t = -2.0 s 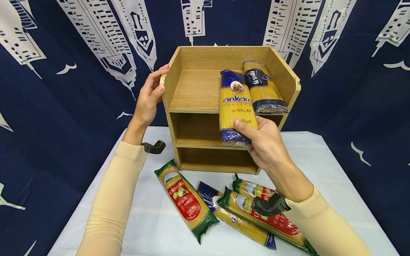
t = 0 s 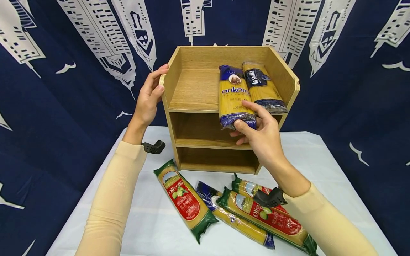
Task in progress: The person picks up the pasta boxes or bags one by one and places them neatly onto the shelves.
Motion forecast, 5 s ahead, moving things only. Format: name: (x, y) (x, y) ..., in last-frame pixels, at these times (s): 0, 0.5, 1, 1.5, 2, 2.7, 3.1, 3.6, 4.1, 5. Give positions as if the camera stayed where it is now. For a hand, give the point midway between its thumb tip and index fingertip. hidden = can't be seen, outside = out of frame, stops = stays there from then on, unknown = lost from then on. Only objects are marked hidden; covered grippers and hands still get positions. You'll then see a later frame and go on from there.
right hand: (243, 111) (243, 104) (243, 101) (245, 100) (252, 107) (254, 130) (247, 155) (242, 176) (236, 198) (229, 215)

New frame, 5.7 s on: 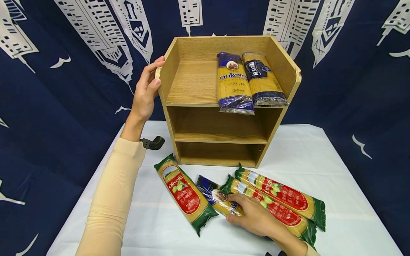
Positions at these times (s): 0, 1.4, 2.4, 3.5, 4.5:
right hand: (230, 206) (247, 212) (248, 226) (246, 224) (251, 223)

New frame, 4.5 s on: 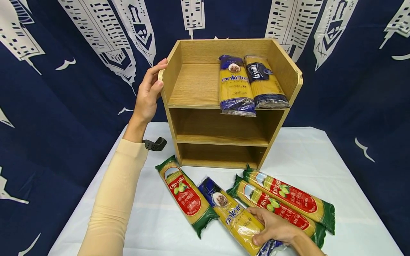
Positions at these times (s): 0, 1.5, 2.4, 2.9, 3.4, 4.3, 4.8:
blue and yellow Ankara spaghetti bag: (235, 216) (242, 218) (243, 207) (243, 199) (235, 190) (222, 178) (218, 160)
right hand: (252, 225) (258, 226) (261, 215) (261, 210) (250, 205) (232, 192) (224, 172)

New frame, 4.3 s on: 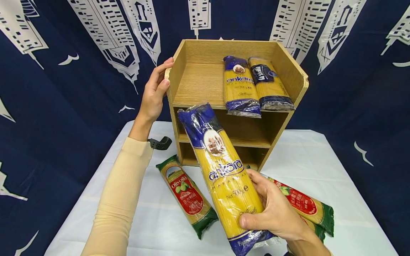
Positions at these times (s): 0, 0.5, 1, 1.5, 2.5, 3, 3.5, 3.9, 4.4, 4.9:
blue and yellow Ankara spaghetti bag: (228, 178) (224, 160) (219, 147) (213, 134) (208, 114) (207, 110) (208, 112) (209, 111) (208, 102) (208, 94)
right hand: (237, 192) (230, 173) (223, 161) (217, 146) (208, 122) (210, 122) (215, 132) (210, 133) (208, 121) (209, 109)

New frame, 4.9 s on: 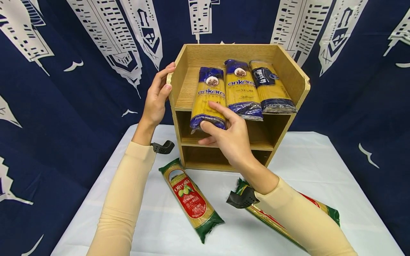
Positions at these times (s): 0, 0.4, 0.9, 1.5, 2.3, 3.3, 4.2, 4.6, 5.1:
blue and yellow Ankara spaghetti bag: (209, 97) (210, 93) (210, 91) stops
right hand: (210, 112) (211, 105) (212, 102) (211, 115) (202, 125) (204, 123) (231, 159) (251, 164) (266, 171)

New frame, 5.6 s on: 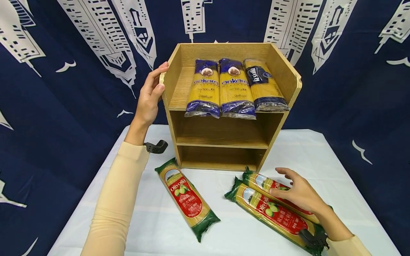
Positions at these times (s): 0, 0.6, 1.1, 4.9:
right hand: (276, 179) (291, 190) (298, 199) (305, 204)

